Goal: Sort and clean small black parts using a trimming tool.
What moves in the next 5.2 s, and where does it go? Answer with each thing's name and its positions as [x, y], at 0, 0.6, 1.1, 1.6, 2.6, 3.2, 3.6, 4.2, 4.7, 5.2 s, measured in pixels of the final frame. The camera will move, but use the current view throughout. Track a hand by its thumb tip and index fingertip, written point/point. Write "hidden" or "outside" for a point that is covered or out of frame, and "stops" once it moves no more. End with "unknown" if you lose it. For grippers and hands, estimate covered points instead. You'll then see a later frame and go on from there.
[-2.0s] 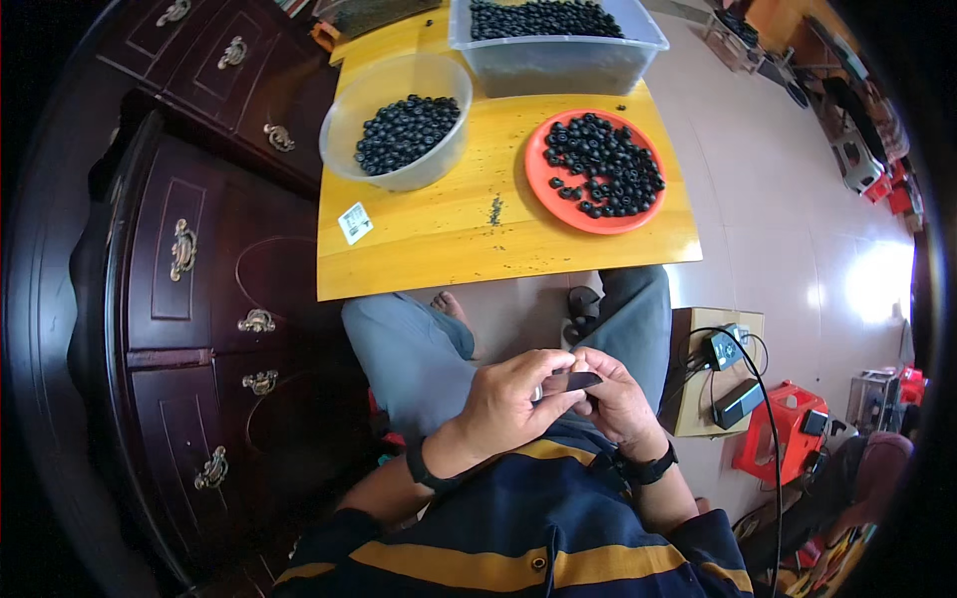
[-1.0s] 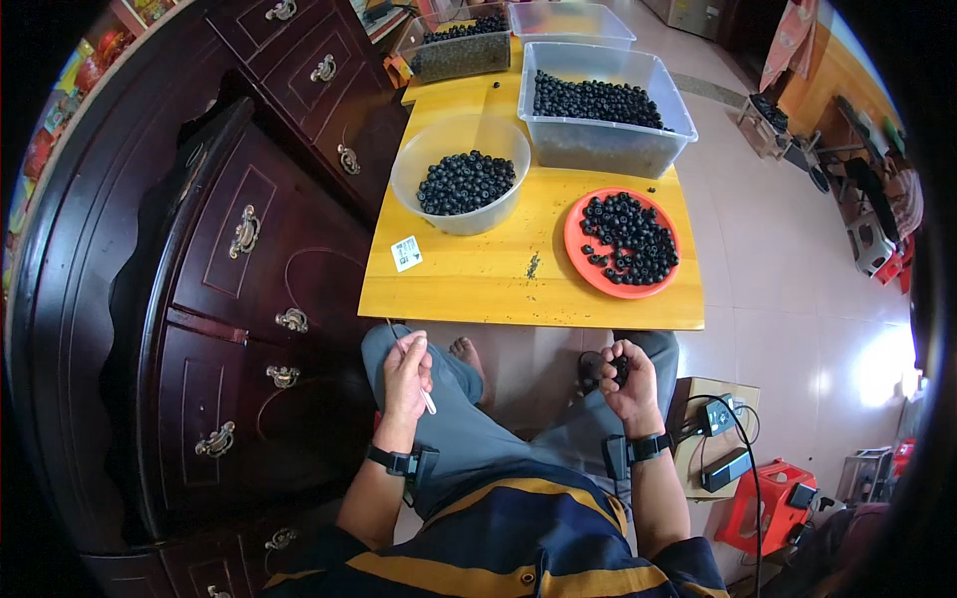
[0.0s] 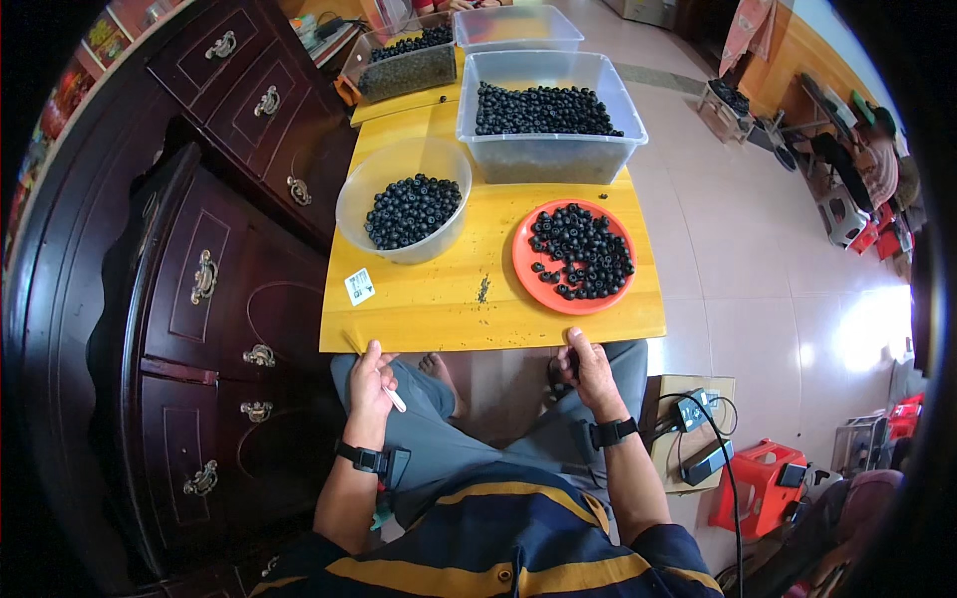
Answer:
small trimming knife with white handle: [375, 372] [361, 385] [383, 444] [510, 323] [518, 290] [514, 289] [502, 293] [525, 297] stops
handful of small black parts: [573, 360] [577, 379] [605, 364] [579, 307] [565, 318] [553, 326] [551, 317] [553, 337] stops
left hand: [370, 339]/[382, 341] [365, 351]/[376, 357] [421, 398]/[425, 406] [526, 339]/[520, 313] [520, 303]/[511, 294] [543, 307]/[519, 310] [510, 303]/[499, 304] [545, 315]/[515, 305] stops
right hand: [575, 328]/[562, 357] [574, 344]/[563, 373] [609, 327]/[593, 354] [604, 272]/[567, 251] [568, 278]/[551, 288] [547, 287]/[538, 303] [556, 280]/[542, 299] [544, 297]/[535, 294] [539, 294]/[529, 296] [537, 293]/[534, 302]

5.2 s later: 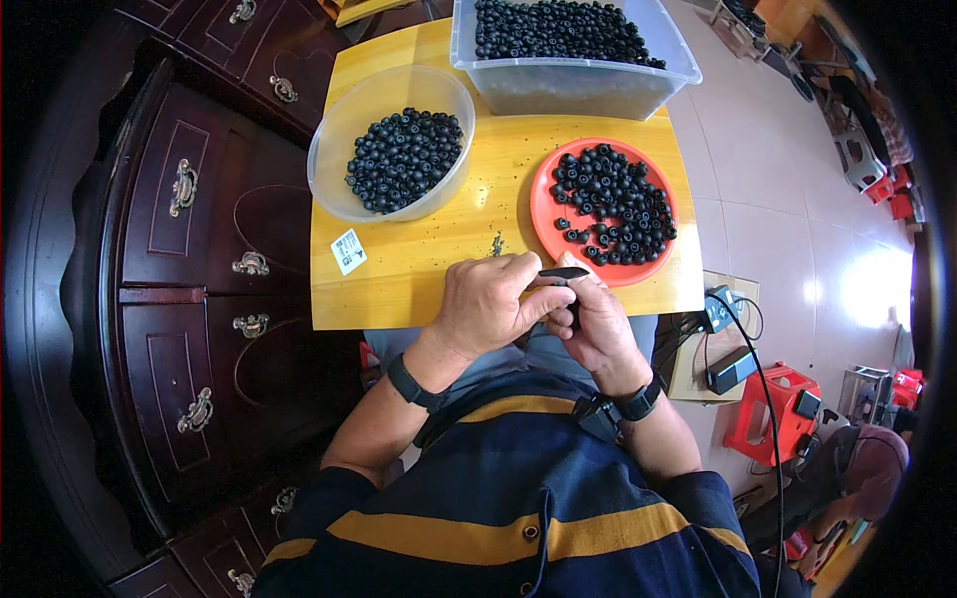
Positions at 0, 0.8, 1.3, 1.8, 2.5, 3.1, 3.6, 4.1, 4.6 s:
small trimming knife with white handle: [549, 275] [548, 279] [513, 273] [534, 288] [527, 287] [523, 276] [529, 276] [528, 274] [520, 277]
handful of small black parts: [574, 312] [569, 306] [564, 283] [566, 298] [566, 318] [568, 305] [561, 312] stops
left hand: [571, 296]/[533, 281] [551, 284]/[547, 269] [525, 273]/[519, 245] [542, 297]/[540, 271] [543, 291]/[549, 268] [546, 292]/[514, 285] [550, 294]/[510, 285] [553, 293]/[510, 285] [540, 282]/[524, 265]
right hand: [564, 262]/[560, 274] [566, 257]/[546, 279] [587, 238]/[539, 235] [573, 251]/[531, 247] [558, 269]/[547, 280] [565, 264]/[551, 261] [554, 272]/[539, 270] [555, 271]/[541, 270] [553, 265]/[543, 268]

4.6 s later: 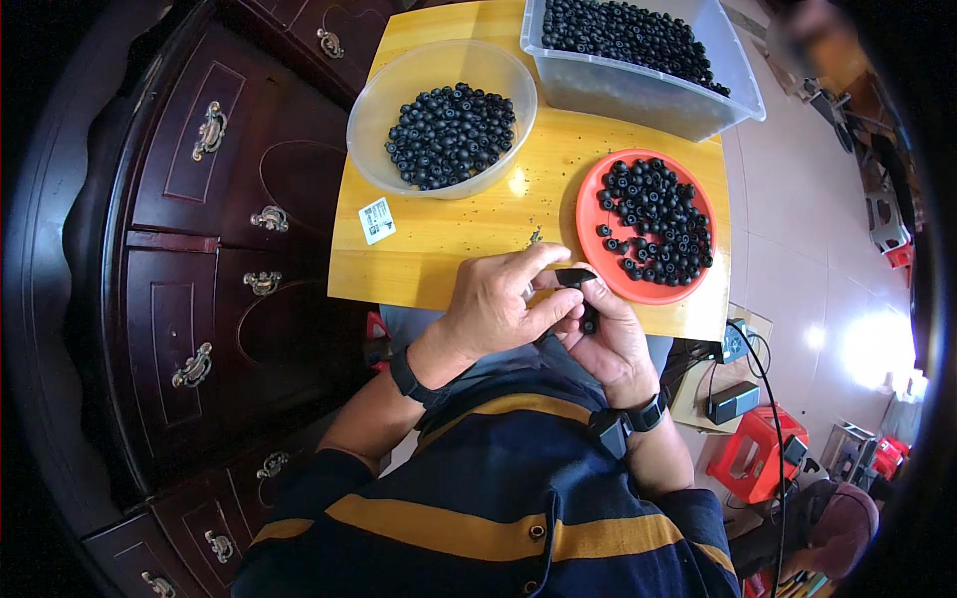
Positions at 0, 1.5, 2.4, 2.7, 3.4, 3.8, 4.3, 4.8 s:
small trimming knife with white handle: [556, 280] [506, 295] [533, 313] [547, 313] [539, 302] [504, 289] [525, 291] [537, 290]
handful of small black parts: [588, 318] hidden [593, 311] [576, 310] [571, 328] [570, 321] [568, 311] [574, 321]
left hand: [575, 288]/[563, 268] [518, 307]/[519, 284] [551, 316]/[549, 301] [563, 324]/[567, 293] [547, 308]/[542, 283] [549, 305]/[549, 290] [548, 307]/[526, 295] [564, 311]/[526, 295]
right hand: [590, 272]/[579, 273] [738, 531]/[688, 560] [616, 266]/[578, 260] [590, 268]/[549, 256] [562, 287]/[552, 285] [560, 286]/[556, 291] [579, 279]/[560, 276] [569, 284]/[555, 284]

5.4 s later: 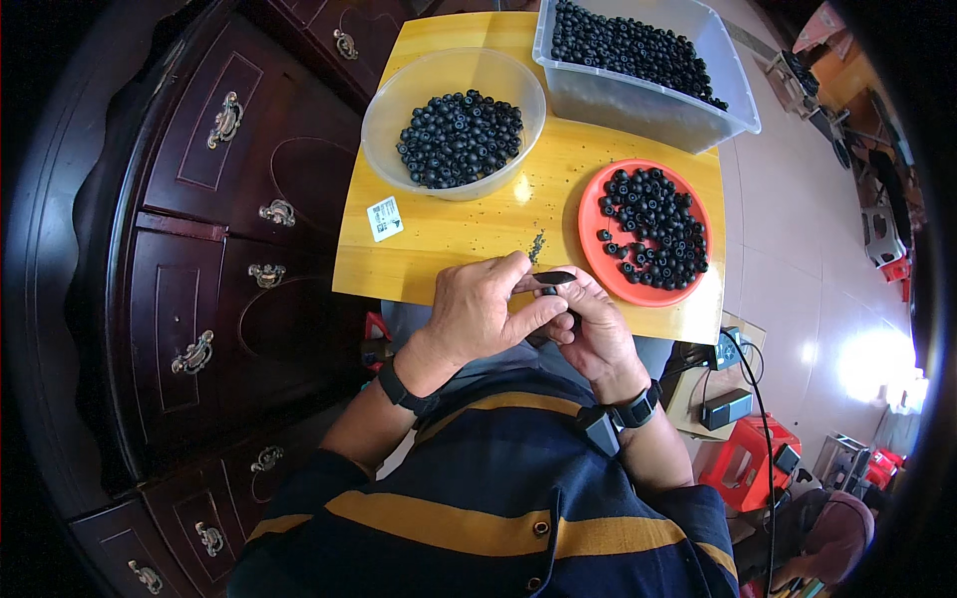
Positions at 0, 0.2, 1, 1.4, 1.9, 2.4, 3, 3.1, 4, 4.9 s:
small trimming knife with white handle: [538, 280] [539, 281] [537, 293] [461, 189] [561, 300] [543, 286] [527, 281] [536, 289] [550, 297] [464, 184]
handful of small black parts: [574, 320] [573, 320] [568, 317] [560, 304] [560, 318] [568, 318] [567, 317] [568, 319] [570, 326] [560, 308]
left hand: [561, 301]/[525, 285] [561, 302]/[525, 287] [553, 296]/[541, 276] [495, 188]/[479, 159] [553, 301]/[559, 285] [553, 303]/[540, 285] [551, 302]/[534, 291] [555, 308]/[529, 294] [566, 313]/[529, 302] [491, 187]/[480, 156]
right hand: [563, 275]/[553, 278] [565, 276]/[553, 279] [566, 275]/[554, 285] [585, 264]/[542, 267] [588, 257]/[529, 259] [562, 283]/[552, 280] [579, 271]/[559, 278] [579, 273]/[558, 277] [567, 283]/[564, 288] [586, 263]/[554, 268]

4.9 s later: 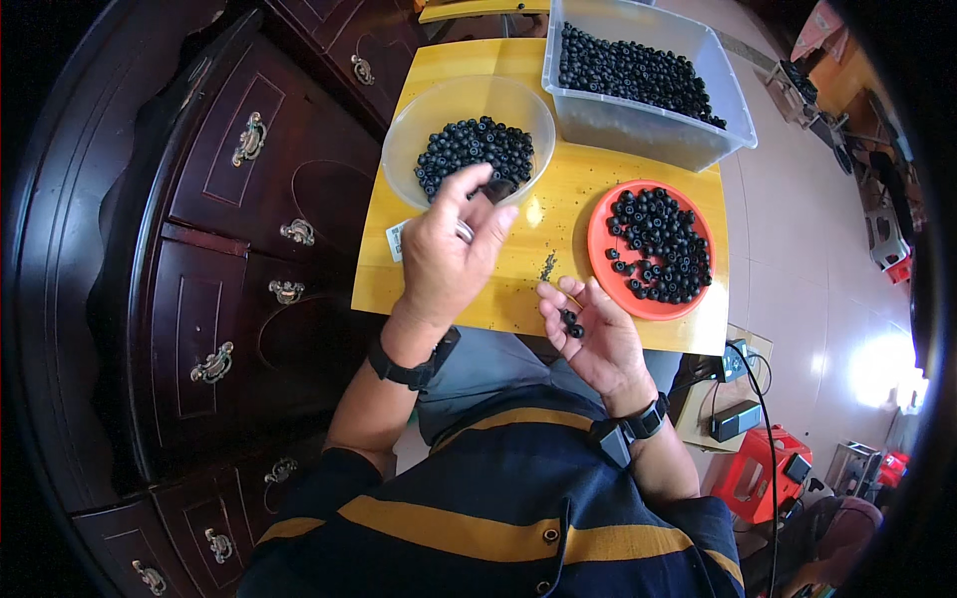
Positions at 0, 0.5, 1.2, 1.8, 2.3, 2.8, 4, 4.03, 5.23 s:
small trimming knife with white handle: [480, 205] [564, 316] [531, 291] [513, 286] [543, 305] [549, 308] [577, 334] [577, 332] [533, 294]
left hand: [505, 208]/[495, 179] [562, 324]/[572, 296] [556, 313]/[568, 295] [544, 293]/[540, 296] [569, 329]/[536, 312] [567, 327]/[535, 321] [571, 339]/[574, 318] [570, 336]/[574, 315] [559, 292]/[571, 294]
right hand: [595, 278]/[564, 285] [607, 272]/[558, 267] [577, 296]/[559, 292] [577, 295]/[571, 301] [571, 301]/[568, 306] [578, 299]/[575, 304] [602, 272]/[558, 271] [602, 273]/[558, 272] [582, 296]/[575, 296]

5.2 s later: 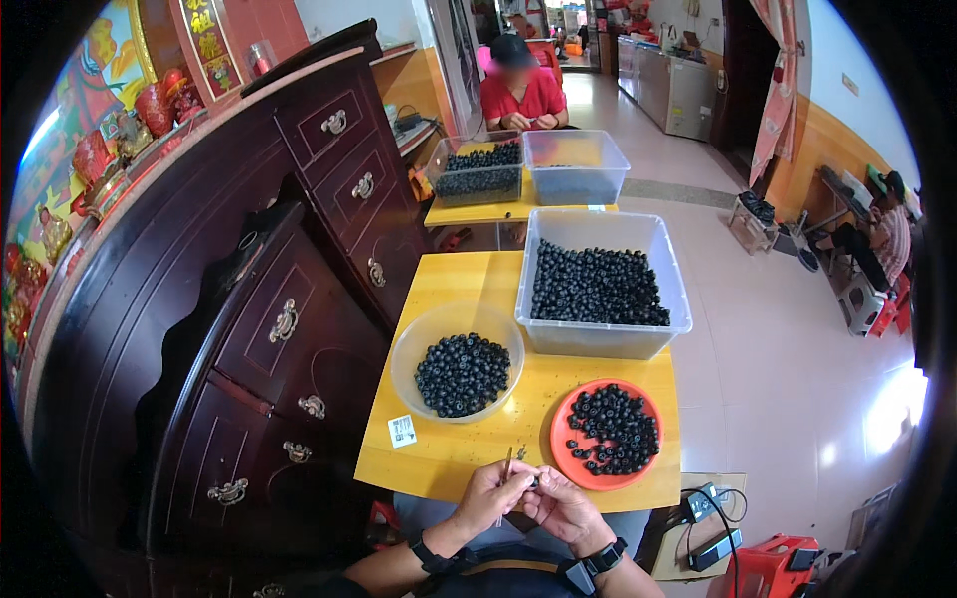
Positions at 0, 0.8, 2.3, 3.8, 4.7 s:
small trimming knife with white handle: [505, 475] [535, 435] [547, 450] [537, 443] [514, 443]
left hand: [526, 473]/[537, 474] [558, 442]/[558, 447] [562, 457]/[553, 442] [545, 459]/[531, 459] [528, 460]/[516, 457]
right hand: [546, 475]/[540, 476] [576, 452]/[572, 452] [573, 443]/[567, 440] [582, 420]/[606, 385] [564, 449]/[595, 408]

